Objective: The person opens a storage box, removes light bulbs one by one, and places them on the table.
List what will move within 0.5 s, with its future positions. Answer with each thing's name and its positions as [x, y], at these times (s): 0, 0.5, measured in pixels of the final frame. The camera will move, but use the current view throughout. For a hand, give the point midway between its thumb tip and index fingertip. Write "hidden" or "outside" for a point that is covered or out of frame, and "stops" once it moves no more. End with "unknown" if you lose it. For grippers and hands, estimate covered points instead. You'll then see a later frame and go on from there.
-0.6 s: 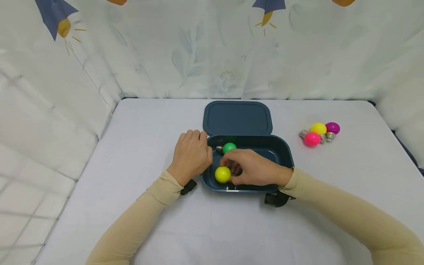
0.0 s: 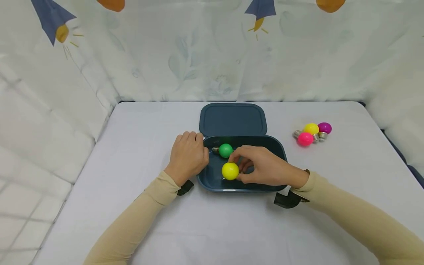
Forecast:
yellow light bulb: [231, 171] [241, 166]
right hand: [228, 173] [240, 169]

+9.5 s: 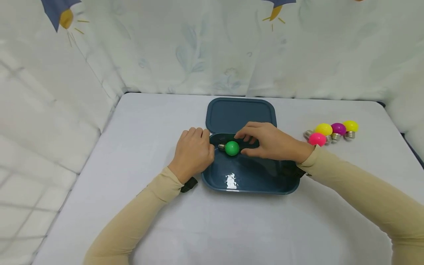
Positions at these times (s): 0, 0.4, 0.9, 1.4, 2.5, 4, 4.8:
green light bulb: [231, 148] [231, 148] [231, 148] [231, 148] [229, 151] [227, 157] [228, 158]
right hand: [234, 147] [229, 148] [225, 151] [223, 151] [223, 153] [220, 159] [220, 162]

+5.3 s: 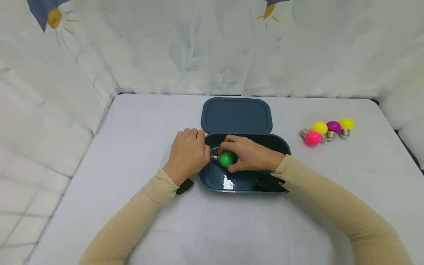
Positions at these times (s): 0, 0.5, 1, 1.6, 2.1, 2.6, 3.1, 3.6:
green light bulb: [225, 159] [227, 159] [237, 157] [247, 153] [261, 150] [277, 145] [292, 139] [307, 131]
right hand: [217, 163] [218, 163] [228, 160] [239, 158] [254, 153] [271, 148] [287, 141] [304, 134]

